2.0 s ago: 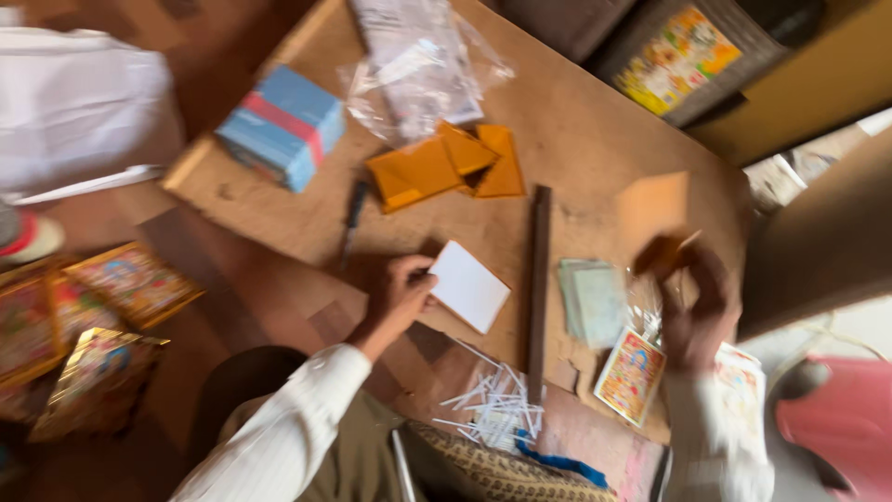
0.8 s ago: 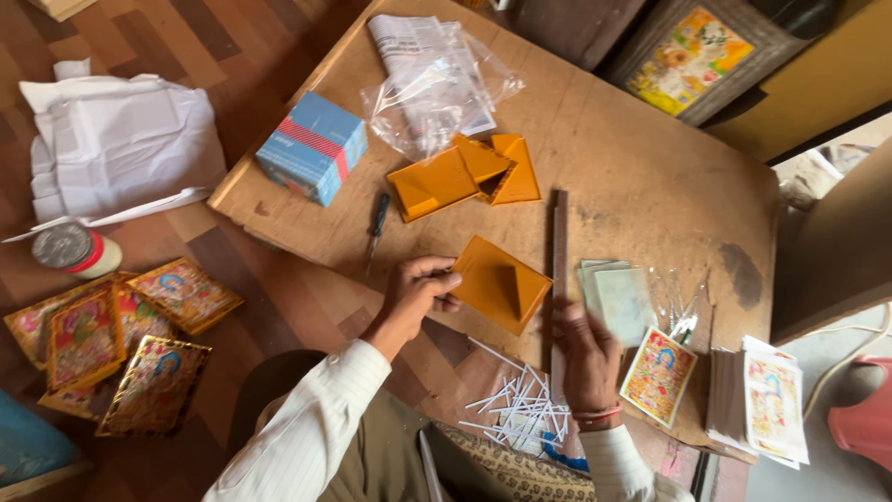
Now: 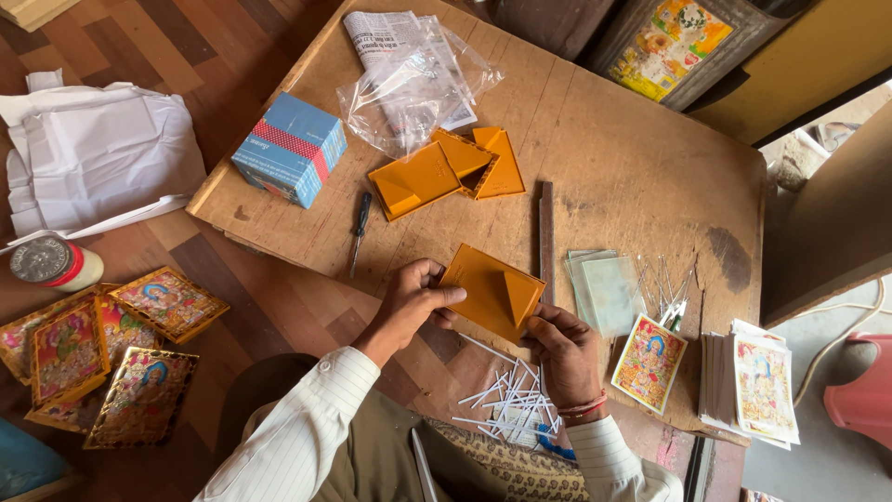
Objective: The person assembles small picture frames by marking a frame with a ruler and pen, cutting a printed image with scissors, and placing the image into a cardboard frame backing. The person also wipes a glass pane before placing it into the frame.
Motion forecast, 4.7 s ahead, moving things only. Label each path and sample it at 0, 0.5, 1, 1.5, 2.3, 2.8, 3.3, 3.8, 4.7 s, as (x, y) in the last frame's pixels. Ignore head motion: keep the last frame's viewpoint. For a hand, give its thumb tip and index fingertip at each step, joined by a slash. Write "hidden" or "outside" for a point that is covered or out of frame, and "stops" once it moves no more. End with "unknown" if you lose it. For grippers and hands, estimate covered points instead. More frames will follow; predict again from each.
gold picture frame with deity print: (491, 294) (490, 300) (486, 294) (486, 296) (488, 296) (490, 305) (488, 304) (488, 347) (502, 330)
orange frame backing with stand: (492, 293) (492, 297) (487, 293) (487, 294) (489, 295) (492, 303) (488, 304) (488, 347) (502, 330)
left hand: (460, 289)/(454, 281) (466, 297)/(464, 284) (465, 293)/(465, 277) (466, 293)/(466, 278) (469, 296)/(468, 283) (473, 304)/(473, 292) (468, 296)/(474, 279) (484, 328)/(481, 313) (480, 326)/(477, 323)
right hand: (536, 320)/(528, 308) (535, 321)/(528, 312) (532, 320)/(524, 312) (531, 325)/(523, 313) (526, 324)/(521, 313) (551, 312)/(540, 304) (550, 313)/(538, 301) (520, 325)/(515, 320) (545, 307)/(535, 305)

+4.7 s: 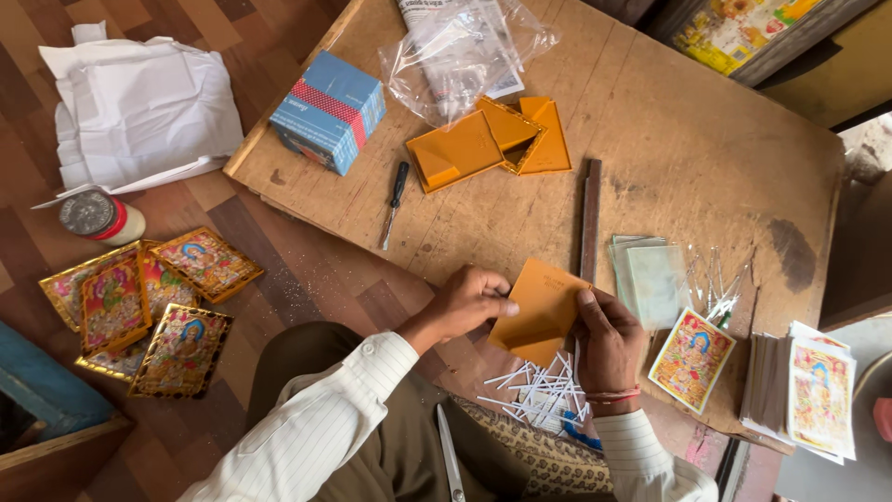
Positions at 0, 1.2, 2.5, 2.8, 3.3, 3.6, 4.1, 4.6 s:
gold picture frame with deity print: (539, 312) (540, 292) (535, 263) (536, 288) (515, 296) (513, 322) (521, 298) (515, 319)
orange frame backing with stand: (539, 312) (543, 292) hidden hidden hidden hidden hidden hidden
left hand: (517, 306)/(514, 303) (511, 292)/(509, 288) (499, 262)/(510, 256) (506, 265)/(512, 269) (494, 249)/(501, 261) (507, 265)/(507, 283) (480, 236)/(504, 251) (493, 297)/(509, 316)
right hand: (588, 292)/(577, 288) (589, 296)/(583, 282) (526, 317)/(536, 290) (591, 289)/(588, 275) (568, 300)/(562, 299) (569, 306)/(558, 307) (577, 300)/(556, 301) (566, 353)/(541, 344)

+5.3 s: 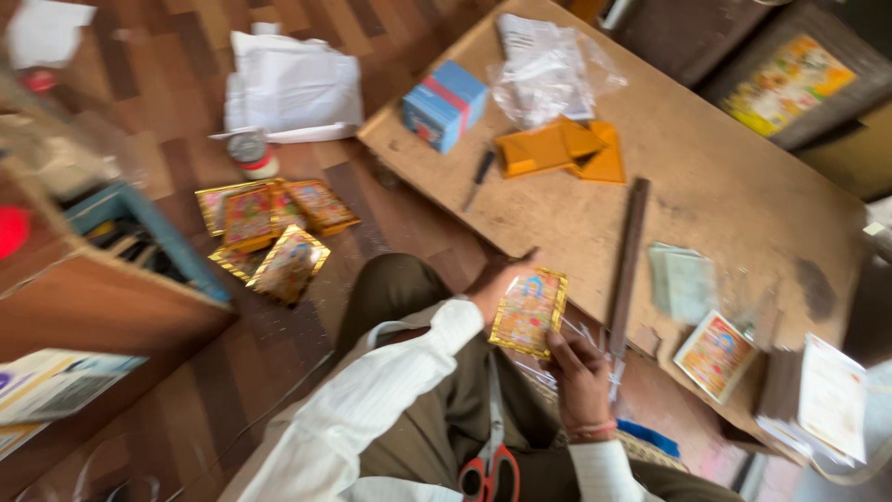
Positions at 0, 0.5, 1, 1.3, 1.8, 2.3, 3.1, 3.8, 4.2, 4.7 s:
gold picture frame with deity print: (528, 312) (552, 295) (296, 205) (291, 208) (313, 221) (334, 233) stops
orange-gold frame border: (532, 151) (532, 151) (532, 151) (532, 151) (532, 151) (532, 151) (530, 144) (611, 326) (585, 307) (567, 290)
orange frame backing with stand: (532, 151) (532, 151) (532, 151) (532, 151) (532, 151) (532, 151) (534, 144) (620, 327) (596, 310) (580, 295)
left hand: (551, 242)/(562, 279) (535, 291)/(540, 291) (282, 184)/(279, 182) (277, 186)/(265, 180) (378, 196)/(368, 177) (495, 247)/(492, 234) (554, 161)/(566, 142) (660, 350)/(676, 316) (618, 288)/(622, 272) (589, 277)/(586, 264)
right hand: (559, 340)/(553, 341) (575, 329)/(561, 329) (564, 333)/(556, 330) (568, 332)/(560, 329) (644, 339)/(638, 332) (740, 368)/(751, 365) (682, 310)/(685, 312) (666, 331)/(664, 323) (700, 344)/(678, 326) (658, 338)/(641, 326)

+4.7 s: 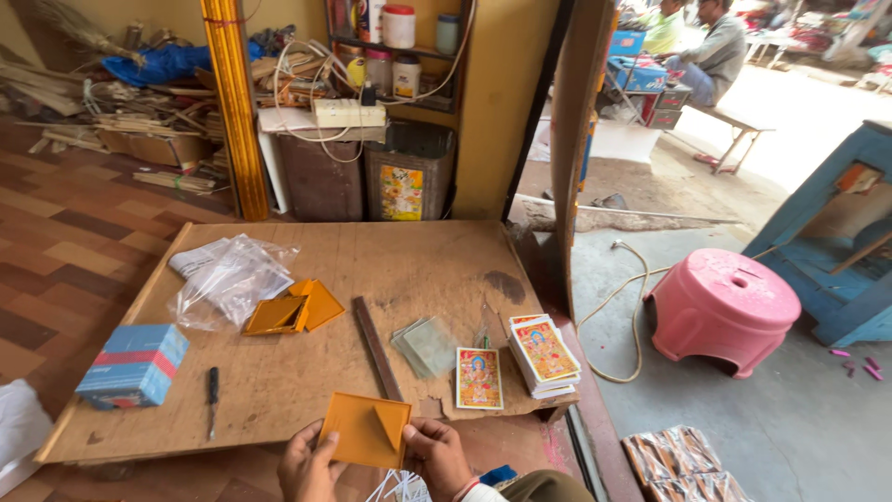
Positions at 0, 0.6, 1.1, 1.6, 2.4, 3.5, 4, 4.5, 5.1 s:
orange-gold frame border: (365, 431) (374, 434) (377, 438) (358, 440) (305, 395) (294, 394) (295, 409) stops
orange frame backing with stand: (365, 431) (371, 435) (374, 439) (366, 441) (424, 292) (437, 294) stops
clear glass pane: hidden hidden hidden hidden (409, 332) (438, 292) (387, 445) (341, 461) outside
left hand: (332, 425)/(329, 414) (364, 396)/(366, 388) (360, 404)/(365, 392) (321, 439)/(323, 432) (270, 388)/(264, 377) (274, 390)/(263, 382) (368, 410)/(363, 373) (307, 403)/(372, 389) (327, 442)/(375, 420)
right hand: (410, 427)/(396, 427) (419, 412)/(415, 408) (427, 406)/(417, 409) (404, 428)/(402, 427) (421, 282)/(419, 281) (457, 289)/(430, 283) (415, 422)/(390, 408) outside/(350, 501) (312, 456)/(366, 379)

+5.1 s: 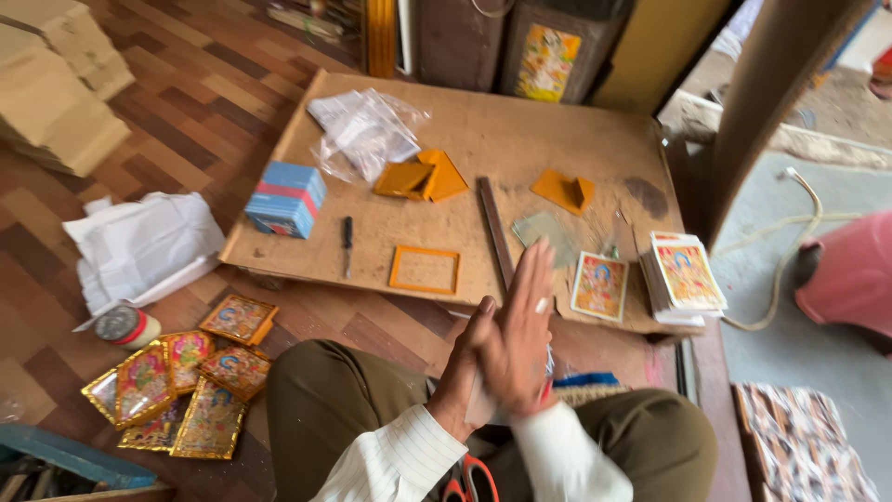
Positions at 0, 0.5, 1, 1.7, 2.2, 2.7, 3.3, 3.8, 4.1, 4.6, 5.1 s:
orange-gold frame border: (424, 269) (424, 269) (424, 269) (424, 269) (424, 269) (424, 269) (424, 269) (424, 269) (424, 269) (426, 265) (386, 248)
clear glass pane: (491, 370) (496, 379) (495, 375) (462, 314) (463, 313) (487, 292) (484, 315) (482, 334) (481, 345) (491, 301) (453, 267)
left hand: (482, 305)/(520, 297) (484, 319)/(522, 305) (483, 309)/(523, 296) (440, 261)/(492, 263) (433, 257)/(481, 245) (453, 256)/(492, 235) (490, 298)/(528, 295) (471, 293)/(516, 278) (451, 286)/(513, 286) (449, 287)/(435, 264) (401, 258)/(399, 254)
right hand: (480, 314)/(528, 257) (495, 293)/(551, 228) (497, 289)/(546, 223) (403, 395)/(447, 326) (425, 407)/(442, 354) (539, 365)/(533, 352) (491, 304)/(539, 241) (439, 391)/(496, 303) (615, 252)/(594, 216) (513, 332)/(506, 333) (476, 290)/(472, 295)

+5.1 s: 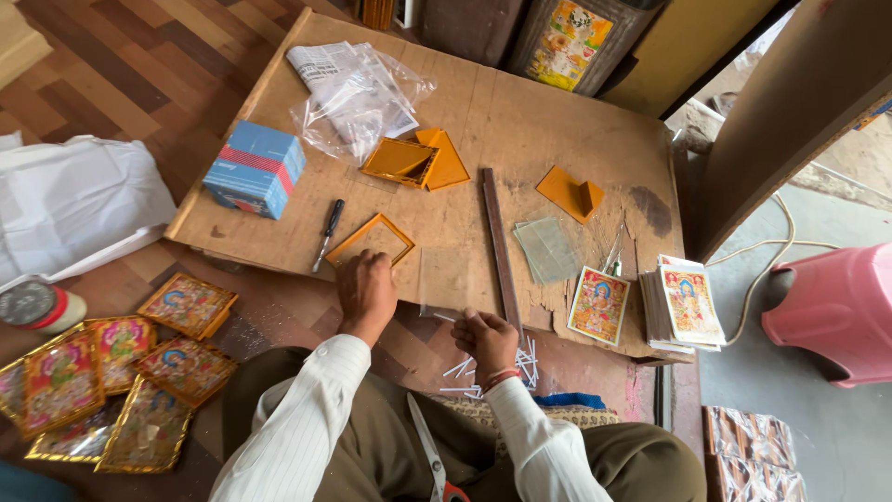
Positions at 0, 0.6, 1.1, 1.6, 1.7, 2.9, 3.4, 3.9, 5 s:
clear glass pane: (548, 250) (545, 236) (548, 241) (454, 313) (450, 320) (444, 283) (447, 278) stops
left hand: (391, 270)/(388, 265) (437, 307)/(431, 252) (454, 277)/(434, 240) (447, 289)/(450, 292) (452, 295)/(458, 295) (414, 264)/(423, 253) (416, 265)/(423, 256) (418, 258)/(423, 250) (407, 254)/(416, 221)
right hand: (471, 313)/(465, 316) (526, 232)/(557, 201) (571, 215)/(545, 210) (517, 304)/(527, 269) (482, 340)/(520, 280) (427, 327)/(458, 288) (426, 312)/(455, 278) (428, 317)/(453, 274) (417, 304)/(448, 263)

